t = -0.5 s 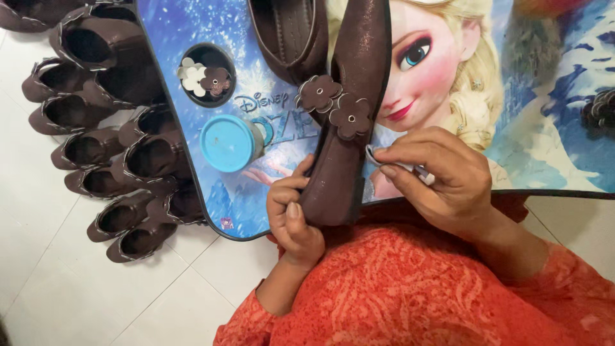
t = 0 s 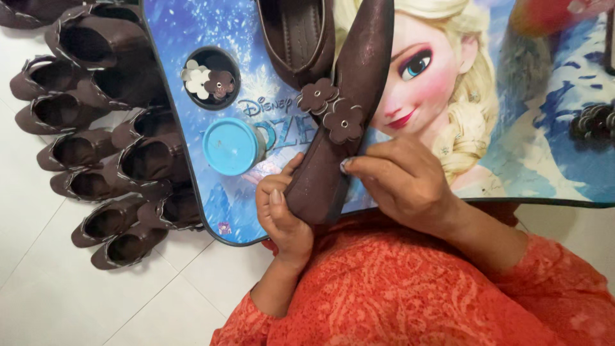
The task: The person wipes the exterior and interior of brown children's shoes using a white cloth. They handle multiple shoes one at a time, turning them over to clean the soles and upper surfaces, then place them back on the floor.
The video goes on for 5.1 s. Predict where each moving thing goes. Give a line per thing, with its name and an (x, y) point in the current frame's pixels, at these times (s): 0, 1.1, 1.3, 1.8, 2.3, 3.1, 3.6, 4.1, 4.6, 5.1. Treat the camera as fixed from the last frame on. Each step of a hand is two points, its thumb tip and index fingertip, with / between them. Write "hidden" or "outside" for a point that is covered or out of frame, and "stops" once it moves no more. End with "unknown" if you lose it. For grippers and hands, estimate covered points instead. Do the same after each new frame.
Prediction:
brown shoe with flower strap: (344, 113) (362, 115) (371, 114) (375, 114) (386, 108) (393, 113) (422, 100) (414, 55) (410, 88) (418, 93)
small white cloth: (346, 165) (421, 119) (395, 152) (385, 195) (424, 157) (455, 140) (532, 161) (460, 205) (447, 172) (417, 180)
left hand: (275, 190)/(291, 191) (277, 193)/(313, 179) (281, 209)/(337, 171) (294, 190)/(351, 166) (387, 179)/(382, 169) (387, 193)/(387, 151) (413, 156)/(416, 113) (421, 176)/(435, 132) (379, 200)/(345, 141) (373, 205)/(344, 148)
right hand: (363, 180)/(353, 172) (414, 110)/(418, 104) (398, 153)/(400, 146) (386, 193)/(387, 193) (443, 138)/(442, 135) (453, 148)/(458, 141) (505, 179)/(524, 171) (459, 194)/(468, 199) (454, 163)/(459, 160) (417, 187)/(420, 175)

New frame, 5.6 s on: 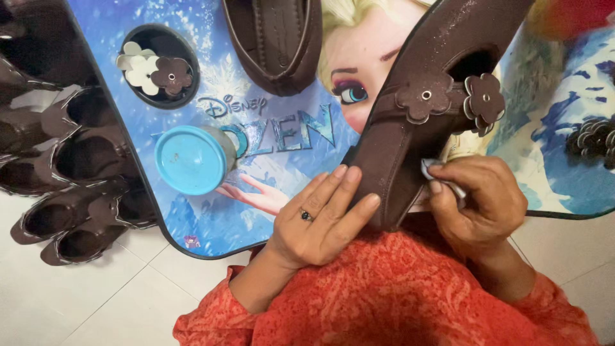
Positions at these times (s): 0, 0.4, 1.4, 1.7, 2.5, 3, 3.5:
brown shoe with flower strap: (428, 106) (432, 108) (308, 60) (7, 90) (289, 13) (278, 17) (278, 17)
brown shoe with flower strap: (273, 40) (273, 40) (273, 40) (273, 40) (410, 59) (403, 63) (375, 66)
small white cloth: (437, 174) (444, 203) (437, 158) (358, 80) (417, 193) (454, 129) (401, 133)
left hand: (356, 201)/(373, 190) (357, 210)/(368, 195) (338, 227)/(285, 229) (232, 183)/(178, 211) (325, 142)/(295, 131) (396, 192)/(382, 140) (364, 183)/(315, 169)
right hand: (436, 173)/(441, 163) (438, 199)/(434, 189) (418, 127)/(428, 117) (323, 96)/(316, 21) (397, 200)/(407, 165) (449, 149)/(460, 112) (397, 141)/(406, 128)

